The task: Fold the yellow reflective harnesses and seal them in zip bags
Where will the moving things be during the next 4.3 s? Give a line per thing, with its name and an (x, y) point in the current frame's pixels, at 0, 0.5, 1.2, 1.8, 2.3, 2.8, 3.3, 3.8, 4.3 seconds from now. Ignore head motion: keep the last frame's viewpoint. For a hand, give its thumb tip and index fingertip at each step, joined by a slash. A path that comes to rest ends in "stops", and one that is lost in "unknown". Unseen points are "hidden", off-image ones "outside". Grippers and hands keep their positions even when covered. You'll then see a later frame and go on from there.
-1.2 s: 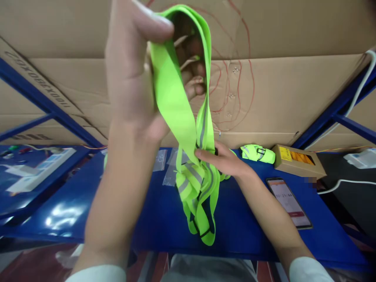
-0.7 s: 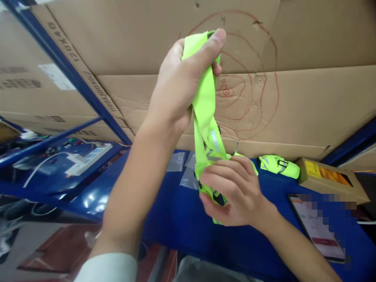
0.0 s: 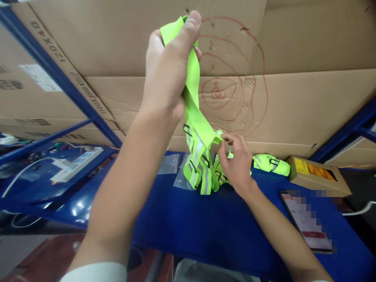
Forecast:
yellow reflective harness: (199, 125) (200, 126) (204, 128) (198, 149) (221, 144) (211, 163) (189, 170) (204, 157) (192, 166)
left hand: (196, 11)/(185, 30) (172, 26)/(166, 33) (158, 36)/(160, 50) (196, 49)/(192, 75) (236, 125)/(250, 93) (187, 132)/(186, 132) (187, 127)/(183, 137) (197, 115)/(205, 114) (182, 114)/(183, 102)
right hand: (222, 144)/(221, 136) (205, 154)/(223, 143) (236, 139)/(238, 128) (219, 161)/(215, 167) (249, 157)/(266, 117) (241, 181)/(222, 159) (211, 174)/(198, 155) (213, 154)/(205, 149) (225, 168)/(222, 163)

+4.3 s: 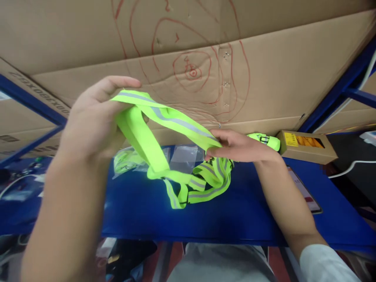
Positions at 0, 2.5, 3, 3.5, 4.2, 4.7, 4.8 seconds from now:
yellow reflective harness: (167, 161) (140, 137) (143, 147) (164, 177) (175, 192) stops
right hand: (206, 156)/(203, 151) (164, 219)/(149, 179) (182, 206)/(171, 196) (219, 193)/(204, 209) (236, 196)/(233, 184) (214, 238)/(207, 225) (216, 240)/(207, 230)

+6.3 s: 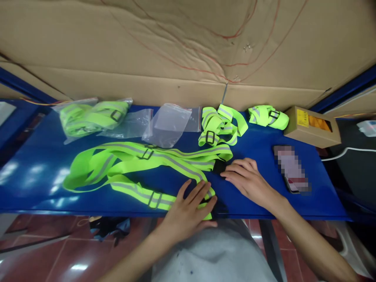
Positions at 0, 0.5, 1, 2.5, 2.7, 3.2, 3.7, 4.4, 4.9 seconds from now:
yellow reflective harness: (152, 166) (145, 165) (150, 168) (156, 164) (157, 163) (160, 164) (162, 163) (163, 159) (169, 157)
left hand: (217, 223)/(215, 198) (213, 220)/(205, 193) (212, 206)/(202, 187) (212, 193)/(196, 180) (210, 194)/(197, 177) (211, 191)/(200, 174) (211, 187)/(206, 175) (210, 181)/(206, 177) (210, 183)/(209, 182)
right hand: (229, 179)/(221, 175) (239, 173)/(212, 165) (222, 186)/(210, 169) (225, 176)/(213, 162) (224, 182)/(209, 165) (221, 188)/(209, 169) (215, 186)/(211, 170) (220, 187)/(212, 167) (218, 191)/(214, 175)

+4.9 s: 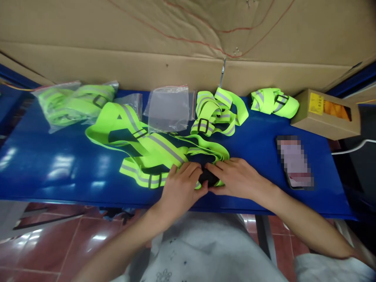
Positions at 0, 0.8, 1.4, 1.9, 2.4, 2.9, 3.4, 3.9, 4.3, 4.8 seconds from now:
yellow reflective harness: (157, 149) (151, 150) (153, 147) (162, 150) (165, 148) (155, 156) (173, 196) (174, 189) (184, 177) (159, 157)
left hand: (202, 177)/(201, 176) (196, 185)/(194, 166) (198, 178)/(201, 159) (215, 188)/(217, 164) (173, 191)/(184, 184) (201, 187)/(205, 178) unknown
right hand: (212, 186)/(208, 168) (218, 175)/(209, 156) (221, 166)/(213, 166) (217, 172)/(214, 176) (222, 170)/(214, 164) (226, 162)/(220, 158) (197, 221)/(182, 175) (170, 230)/(175, 159) (173, 199)/(185, 152) (143, 213)/(159, 161)

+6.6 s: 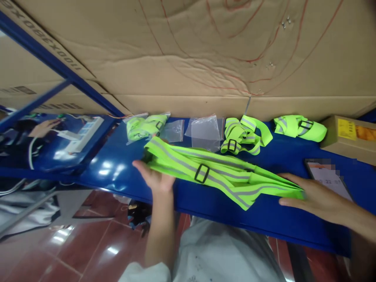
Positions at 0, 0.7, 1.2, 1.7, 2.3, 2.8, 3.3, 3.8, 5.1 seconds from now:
yellow reflective harness: (217, 172) (214, 169) (220, 179) (219, 179) (210, 173) (208, 165) (214, 167) (229, 168) (233, 163)
left hand: (137, 157)/(156, 141) (158, 156)/(160, 155) (156, 161)/(145, 158) (165, 164)/(160, 148) (157, 161)/(152, 149) (156, 161)/(159, 151) (166, 165)/(171, 161) (182, 197)/(184, 189) (190, 207)/(190, 201)
right hand: (281, 192)/(271, 180) (272, 161)/(280, 168) (264, 168)/(262, 173) (255, 190)/(248, 167) (250, 187)/(245, 164) (250, 170)/(247, 155) (270, 165)/(255, 158) (282, 154)/(269, 145) (225, 181)/(215, 182)

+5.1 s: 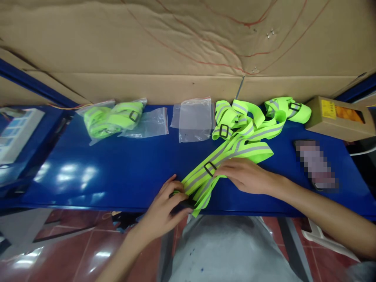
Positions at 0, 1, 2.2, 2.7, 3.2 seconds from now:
yellow reflective harness: (230, 153) (226, 155) (224, 156) (227, 157) (233, 164)
left hand: (189, 207)/(188, 201) (191, 204)/(190, 202) (190, 214)/(199, 208) (209, 207)/(207, 200) (208, 216)/(215, 203)
right hand: (225, 174)/(214, 176) (209, 202)/(204, 184) (205, 244)/(200, 202) (213, 211)/(209, 202) (235, 188)/(235, 172)

